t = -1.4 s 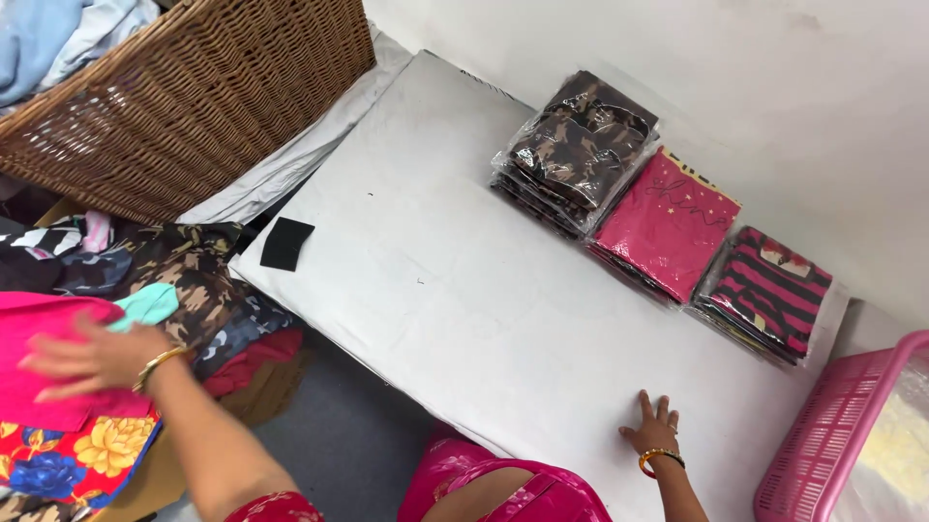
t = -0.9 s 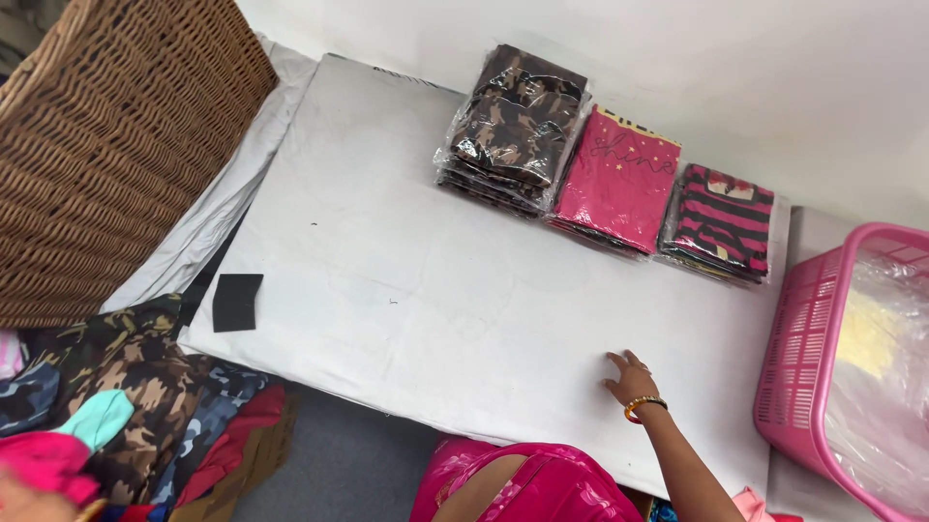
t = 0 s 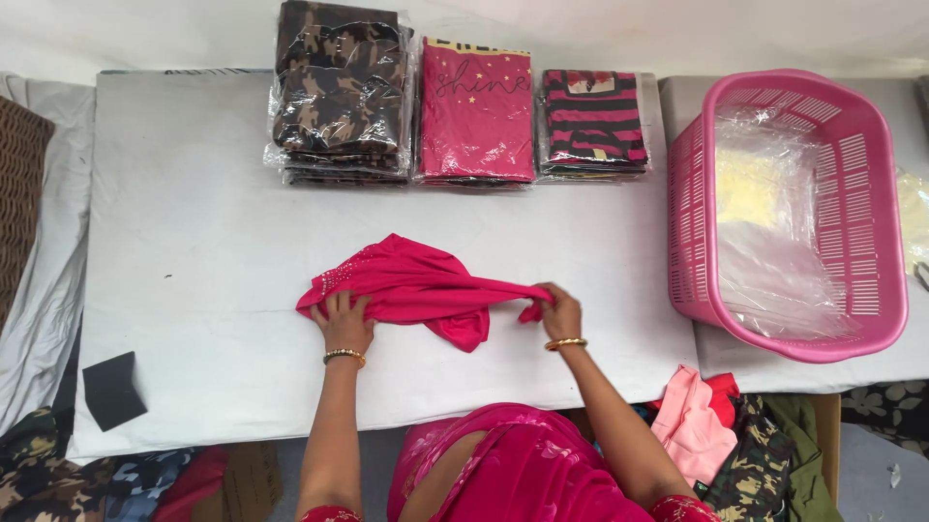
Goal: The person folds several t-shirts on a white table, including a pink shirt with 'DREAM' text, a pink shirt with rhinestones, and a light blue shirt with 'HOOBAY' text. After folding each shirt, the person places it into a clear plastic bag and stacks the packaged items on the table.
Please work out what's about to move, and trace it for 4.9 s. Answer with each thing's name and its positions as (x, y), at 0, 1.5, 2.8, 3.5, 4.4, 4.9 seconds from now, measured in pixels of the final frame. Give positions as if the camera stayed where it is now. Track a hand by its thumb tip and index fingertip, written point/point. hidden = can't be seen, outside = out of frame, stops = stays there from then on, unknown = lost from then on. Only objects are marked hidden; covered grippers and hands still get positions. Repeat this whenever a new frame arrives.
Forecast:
pink rhinestone shirt: (414, 287) (579, 256) (556, 260) (464, 255) (488, 240) (494, 237)
left hand: (379, 323)/(370, 297) (581, 282)/(555, 231) (454, 297)/(439, 272) (413, 342)/(403, 321) (400, 295)/(384, 275) (389, 286)/(377, 284)
right hand: (540, 300)/(535, 290) (613, 197)/(611, 188) (481, 161)/(482, 136) (556, 358)/(547, 335) (604, 277)/(606, 267) (602, 251)/(608, 256)

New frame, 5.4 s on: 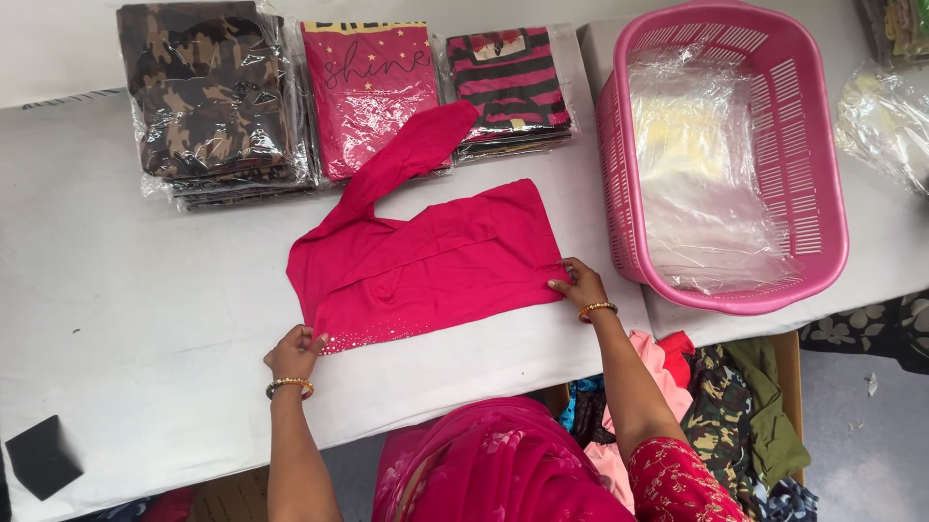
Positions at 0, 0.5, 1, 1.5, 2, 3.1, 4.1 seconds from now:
left hand: (326, 338)/(316, 343) (338, 337)/(335, 326) (337, 327)/(310, 305) (324, 345)/(320, 339) (322, 352)/(319, 346) (336, 289)/(330, 274) (337, 240)/(338, 228)
right hand: (549, 284)/(558, 267) (527, 261)/(531, 242) (480, 229)/(490, 205) (521, 287)/(524, 265) (528, 294)/(535, 274) (546, 237)/(546, 224) (543, 204)/(535, 200)

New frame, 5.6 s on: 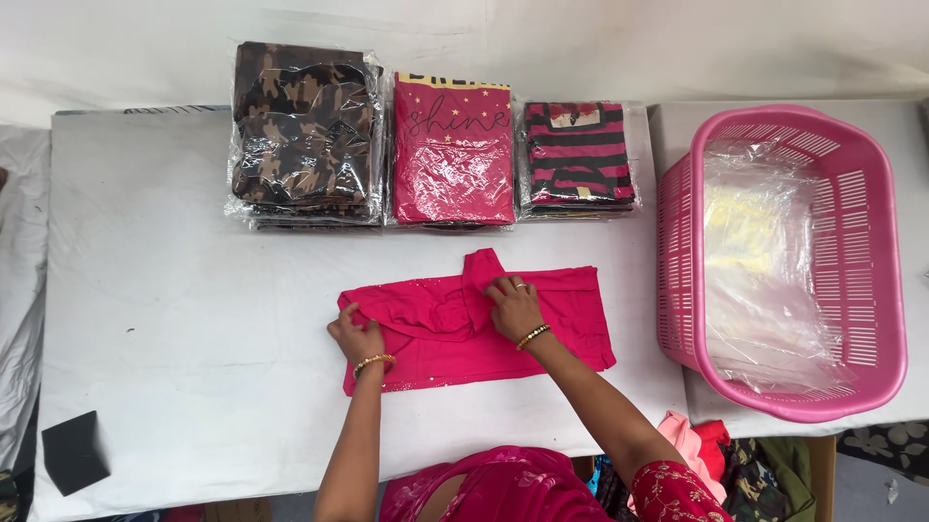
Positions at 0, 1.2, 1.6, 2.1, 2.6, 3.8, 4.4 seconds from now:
left hand: (376, 321)/(358, 301) (383, 325)/(394, 311) (386, 316)/(376, 304) (377, 297)/(372, 284) (472, 325)/(468, 292) (543, 307)/(548, 294) (551, 298)/(553, 285)
right hand: (496, 307)/(488, 290) (536, 328)/(539, 316) (555, 287)/(558, 289) (560, 279)/(565, 282) (493, 314)/(493, 286) (594, 327)/(605, 307) (580, 312)/(582, 290)

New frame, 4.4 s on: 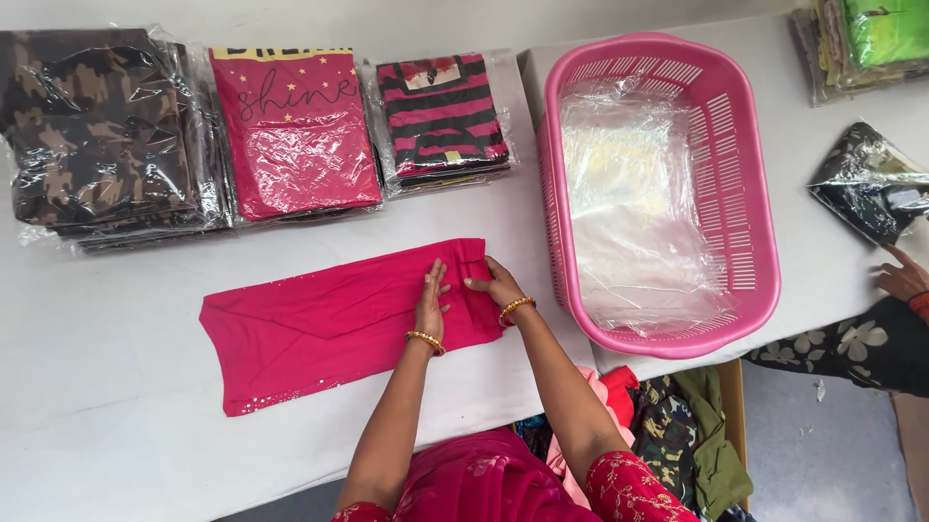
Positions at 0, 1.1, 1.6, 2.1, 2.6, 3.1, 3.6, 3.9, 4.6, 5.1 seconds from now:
pink rhinestone shirt: (348, 325) (294, 339) (291, 338) (282, 332) (273, 330) (289, 335) (252, 281) (295, 292) (335, 314) (340, 310)
left hand: (427, 273)/(437, 258) (296, 323)/(340, 294) (228, 337)/(275, 311) (176, 337)/(236, 308) (170, 356)/(191, 341) (251, 378)/(219, 375) (200, 310)/(188, 302) (246, 355)/(259, 343) (331, 298)/(321, 264) (336, 286)/(314, 255)
right hand: (463, 283)/(469, 258) (325, 350)/(323, 305) (259, 358)/(262, 315) (214, 355)/(218, 314) (224, 327)/(217, 300) (238, 314)/(225, 296) (307, 240)/(298, 222) (378, 311)/(370, 306) (333, 297)/(328, 260) (345, 280)/(342, 243)

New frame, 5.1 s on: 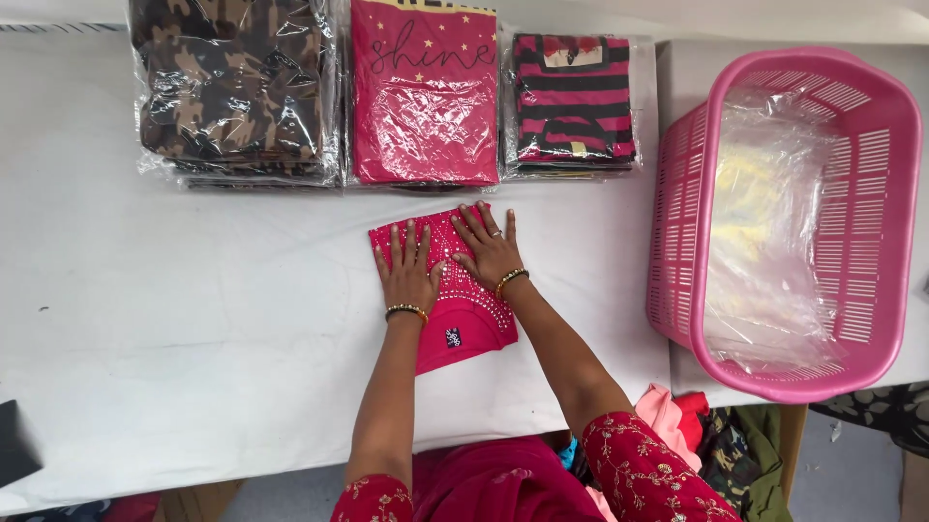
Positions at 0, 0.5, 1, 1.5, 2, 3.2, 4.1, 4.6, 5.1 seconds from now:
pink rhinestone shirt: (443, 287) (437, 294) (428, 293) (438, 291) (433, 274) (430, 267) (446, 265) (455, 271) (464, 271)
left hand: (443, 261)/(426, 226) (391, 334)/(387, 318) (384, 329)/(378, 316) (369, 250)/(355, 225) (384, 226)/(371, 218) (387, 311)/(378, 321) (429, 316)/(421, 310) (470, 341)/(462, 301) (446, 340)/(436, 305)
right hand: (451, 257)/(454, 217) (470, 311)/(466, 300) (497, 343)/(501, 337) (476, 225)/(477, 198) (473, 213)/(487, 202) (484, 303)/(497, 304) (486, 350)/(480, 312) (717, 258)/(734, 243) (703, 275)/(705, 263)

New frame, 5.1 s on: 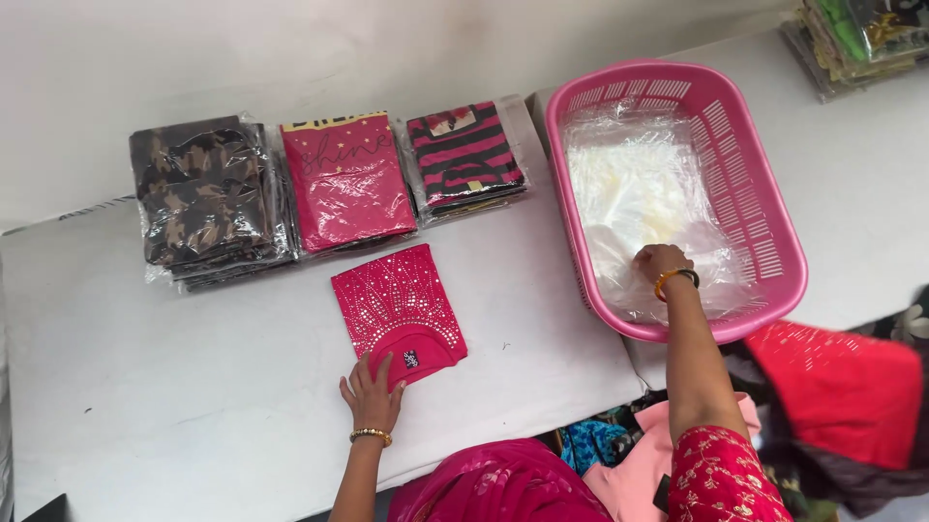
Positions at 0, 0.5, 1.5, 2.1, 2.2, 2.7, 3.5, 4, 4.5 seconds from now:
clear plastic bag: (646, 232) (641, 228) (342, 370) (336, 362) (336, 361) (261, 371) (260, 378) (260, 378) (262, 371)
left hand: (404, 382)/(387, 353) (396, 382)/(382, 352) (252, 386)/(300, 351) (243, 391)/(259, 384) (270, 390)/(251, 389) (269, 437)/(221, 455) (388, 345)/(365, 326) (364, 393)/(372, 365) (318, 410)/(314, 389)
right hand: (635, 271)/(636, 260) (622, 257)/(626, 253) (437, 349)/(437, 356) (435, 313)/(444, 276) (434, 317)/(446, 281) (430, 316)/(444, 303) (417, 303)/(423, 292) (423, 310)/(422, 279) (427, 315)/(419, 281)

